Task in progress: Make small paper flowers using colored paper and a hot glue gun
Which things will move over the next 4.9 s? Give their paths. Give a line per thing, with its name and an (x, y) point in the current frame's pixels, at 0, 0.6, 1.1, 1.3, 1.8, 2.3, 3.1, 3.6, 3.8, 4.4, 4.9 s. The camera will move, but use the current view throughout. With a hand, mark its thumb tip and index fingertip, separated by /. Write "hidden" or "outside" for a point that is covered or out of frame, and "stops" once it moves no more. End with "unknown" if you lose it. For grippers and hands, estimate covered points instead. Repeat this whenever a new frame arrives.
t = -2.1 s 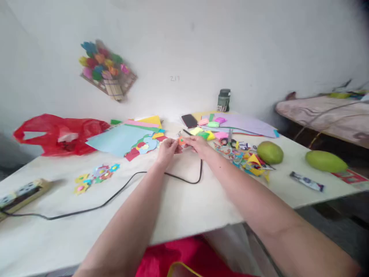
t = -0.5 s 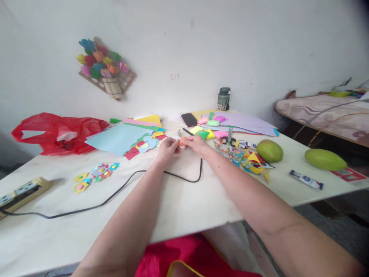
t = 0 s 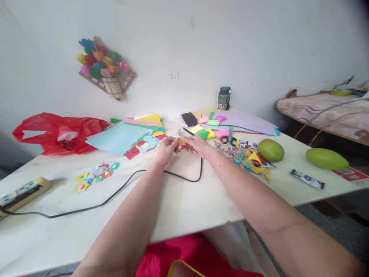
left hand: (181, 138)/(177, 144) (175, 135)/(177, 144) (180, 144)/(179, 146) (181, 145)/(179, 147) (181, 144)/(179, 146) (181, 142)/(182, 145) stops
right hand: (181, 136)/(181, 145) (182, 140)/(183, 142) (182, 137)/(184, 142) (182, 139)/(184, 142) (183, 141)/(183, 144) stops

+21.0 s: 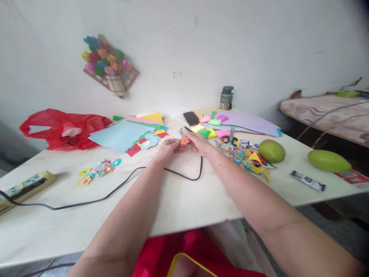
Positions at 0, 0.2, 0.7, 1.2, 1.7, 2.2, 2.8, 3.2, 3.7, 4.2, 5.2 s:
right hand: (185, 133)/(184, 139) (183, 136)/(184, 141) (182, 138)/(183, 143) (182, 139)/(184, 143) (184, 141)/(183, 141) (184, 142)/(185, 143) (183, 143)/(185, 144) (187, 141)/(186, 142) (183, 140)/(186, 143) (184, 137)/(185, 141) (186, 142)/(186, 143)

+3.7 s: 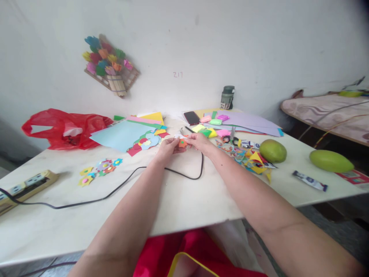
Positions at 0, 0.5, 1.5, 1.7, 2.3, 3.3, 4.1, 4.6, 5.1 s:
orange paper flower with green center: (183, 143) (185, 142) (186, 144) (185, 144) (186, 144) (158, 144) (130, 153) (117, 163) (121, 165)
left hand: (181, 136)/(183, 143) (185, 141)/(184, 145) (185, 142)/(182, 144) (184, 142)/(182, 145) (184, 142)/(182, 145) (159, 144)/(157, 145) (83, 144)/(85, 144) (79, 152)/(80, 151) (106, 142)/(105, 142)
right hand: (184, 140)/(186, 143) (185, 137)/(186, 140) (186, 141)/(187, 143) (187, 143)/(187, 143) (186, 139)/(185, 142) (176, 147)/(177, 150) (131, 152)/(133, 154) (119, 162)/(119, 160) (128, 152)/(127, 155)

